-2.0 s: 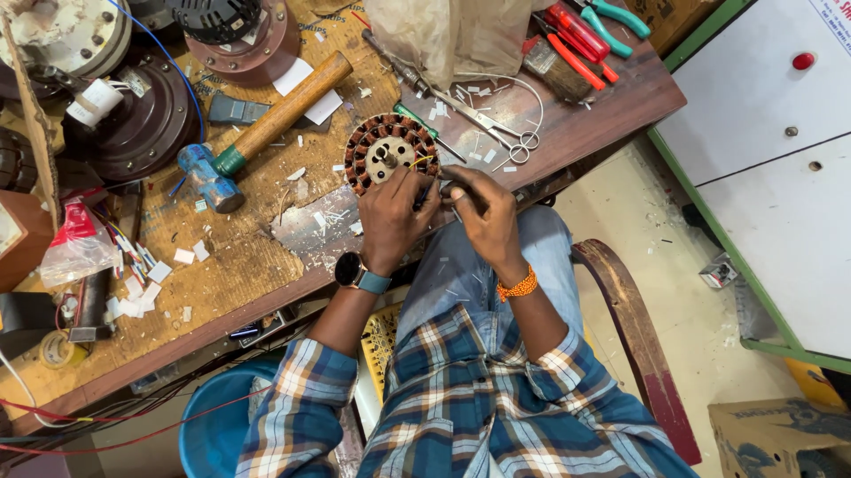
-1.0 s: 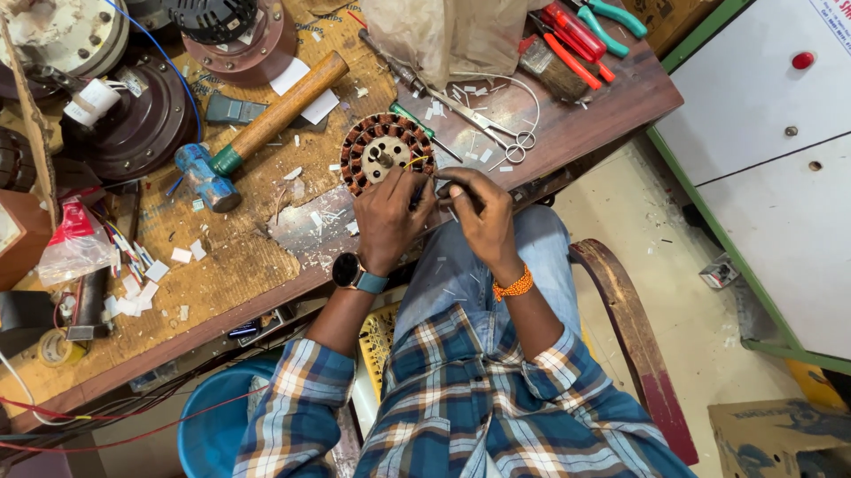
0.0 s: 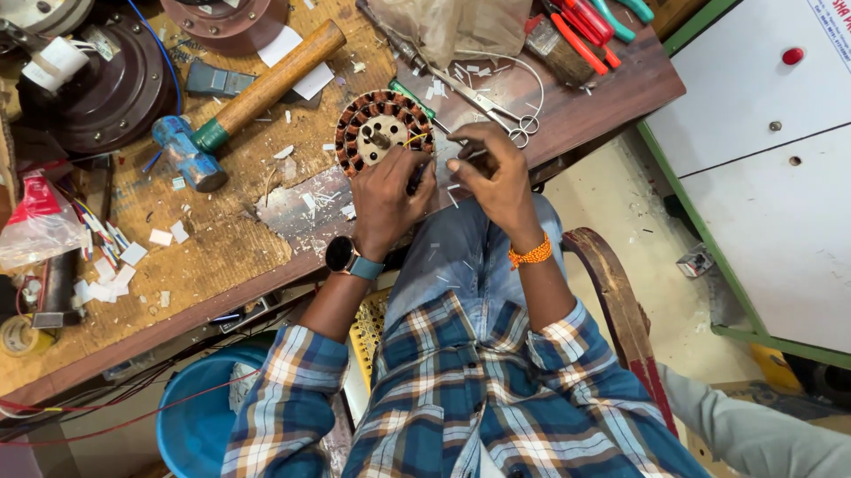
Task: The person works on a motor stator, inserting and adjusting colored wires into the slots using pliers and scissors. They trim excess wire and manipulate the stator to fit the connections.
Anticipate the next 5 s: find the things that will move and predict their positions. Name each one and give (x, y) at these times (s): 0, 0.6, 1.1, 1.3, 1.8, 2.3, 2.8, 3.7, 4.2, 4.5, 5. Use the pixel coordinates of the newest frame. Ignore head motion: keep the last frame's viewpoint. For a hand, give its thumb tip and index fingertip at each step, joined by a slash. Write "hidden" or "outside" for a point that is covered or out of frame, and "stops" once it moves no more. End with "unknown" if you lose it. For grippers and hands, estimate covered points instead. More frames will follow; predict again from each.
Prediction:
steel scissors: (481, 102) (481, 102) (481, 102) (481, 102) (481, 102) (481, 102) (481, 102) (481, 102) (483, 104) (487, 106) (494, 116)
right hand: (452, 164)/(454, 143) (443, 157)/(445, 153) (441, 160)/(442, 148) (445, 158)/(446, 152) (439, 161)/(444, 147) (449, 150)/(448, 159) (443, 157)/(442, 178) (445, 162)/(447, 148) (527, 111)/(528, 115) (520, 140)/(532, 110) (529, 152)/(532, 127)

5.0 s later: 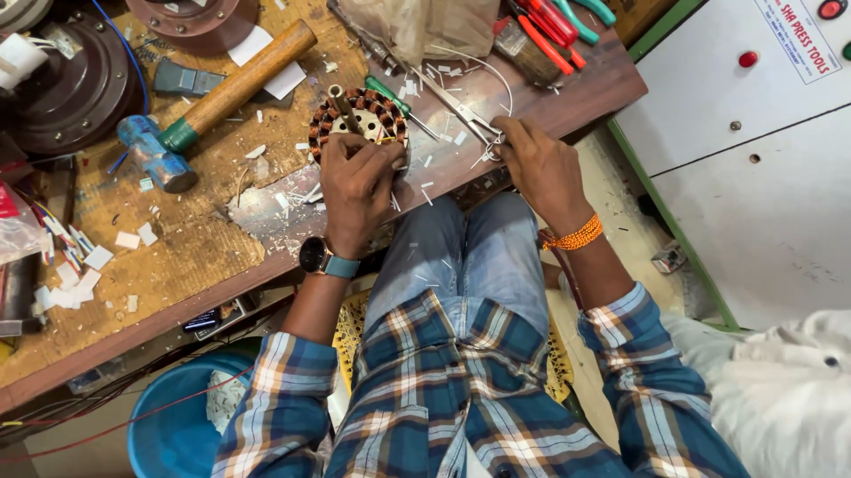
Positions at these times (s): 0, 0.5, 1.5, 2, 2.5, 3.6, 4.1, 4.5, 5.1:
copper-wound motor stator: (358, 131) (357, 134) (359, 131) (360, 132) (351, 132) (333, 141) stops
steel scissors: (464, 114) (477, 128) (512, 188) (545, 84) (586, 225) (614, 270) (554, 251) (538, 259) (498, 257)
long white wire sleeve: (507, 82) (524, 98) (532, 112) (515, 109) stops
left hand: (394, 158)/(398, 148) (402, 186)/(401, 163) (394, 171)/(396, 162) (405, 179)/(408, 159) (389, 170)/(392, 155) (368, 172)/(367, 157) (366, 172)/(363, 155) (369, 170)/(366, 157) (358, 177)/(356, 161)
right hand: (497, 147)/(498, 122) (509, 177)/(502, 119) (482, 232)/(483, 208) (512, 101)/(527, 75) (569, 262)/(554, 266) (622, 237)/(610, 241) (576, 258)/(561, 259) (522, 273)/(511, 279) (477, 299)/(483, 269)

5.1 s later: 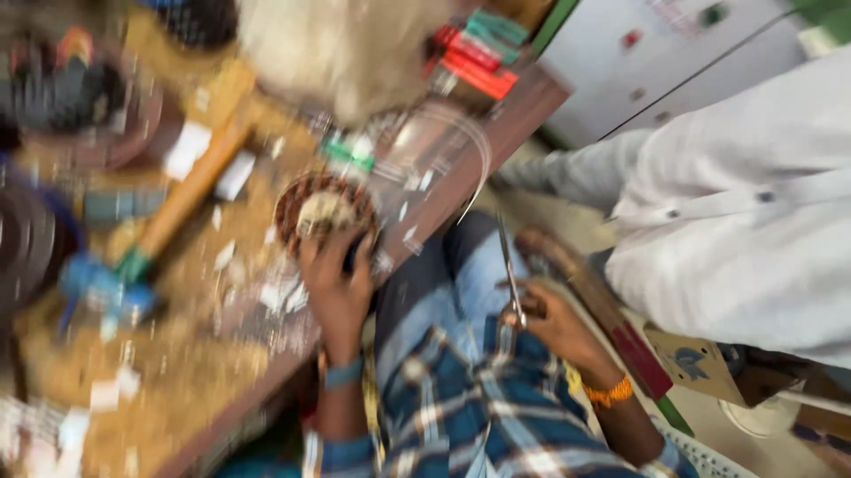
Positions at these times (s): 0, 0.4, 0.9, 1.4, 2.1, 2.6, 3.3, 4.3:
steel scissors: (511, 276) (420, 285) (402, 265) (403, 264) (406, 262) (437, 249) (412, 244) (414, 243)
left hand: (362, 244)/(357, 230) (377, 241)/(375, 233) (378, 246)/(373, 239) (381, 245)/(375, 240) (383, 245)/(376, 235) (376, 228)/(366, 216) (383, 230)/(379, 228) (383, 229)/(379, 227)
right hand: (503, 321)/(495, 290) (429, 337)/(425, 283) (417, 322)/(423, 285) (423, 325)/(429, 294) (429, 311)/(440, 285) (442, 307)/(444, 261) (435, 294)/(439, 254) (444, 288)/(443, 246)

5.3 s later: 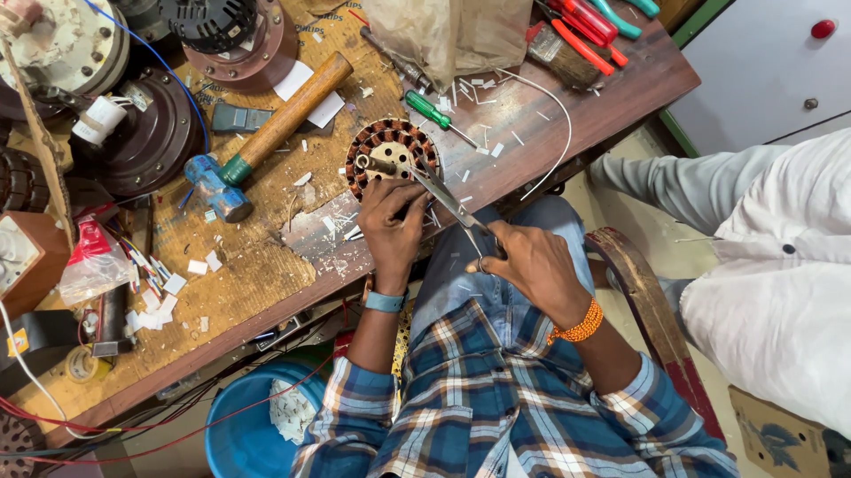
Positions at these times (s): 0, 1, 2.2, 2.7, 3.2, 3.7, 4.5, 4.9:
steel scissors: (457, 211) (458, 182) (453, 181) (456, 177) (486, 124) (479, 117) (475, 130) (456, 137)
left hand: (424, 188)/(423, 185) (415, 173)/(406, 163) (417, 169)/(413, 166) (420, 165)/(416, 158) (417, 165)/(416, 155) (439, 177)/(426, 163) (429, 176)/(425, 164) (425, 176)/(419, 163)
right hand: (472, 268)/(496, 240) (487, 236)/(497, 188) (484, 238)/(501, 198) (487, 228)/(507, 204) (516, 161)/(528, 134) (515, 154)/(523, 126) (515, 148)/(519, 132) (462, 169)/(436, 153)

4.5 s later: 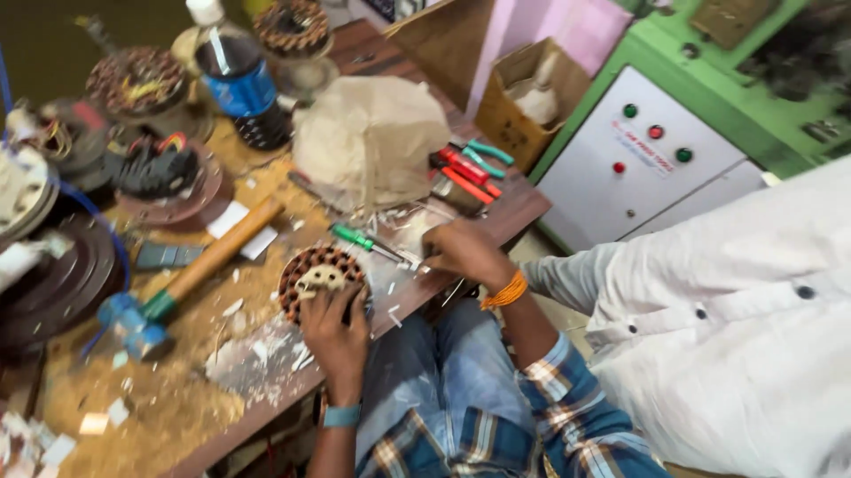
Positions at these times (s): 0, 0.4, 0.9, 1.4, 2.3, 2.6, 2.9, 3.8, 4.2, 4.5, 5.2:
small dark blade: hidden hidden hidden hidden hidden (421, 385) (415, 387) (431, 389) (420, 391) (397, 395) (418, 393)
left hand: (360, 296)/(356, 285) (356, 296)/(349, 285) (361, 294)/(355, 283) (364, 295)/(359, 282) (376, 325)/(373, 310) (274, 444)/(269, 445) outside outside outside/(234, 477) outside outside
right hand: (431, 266)/(433, 252) (389, 287)/(365, 274) (383, 287)/(369, 281) (387, 302)/(369, 283) (415, 311)/(416, 319) (409, 356)/(409, 376) (400, 359)/(405, 377) (419, 370)/(421, 382) (407, 374)/(412, 384) (380, 376)/(384, 386) (401, 372)/(403, 381)

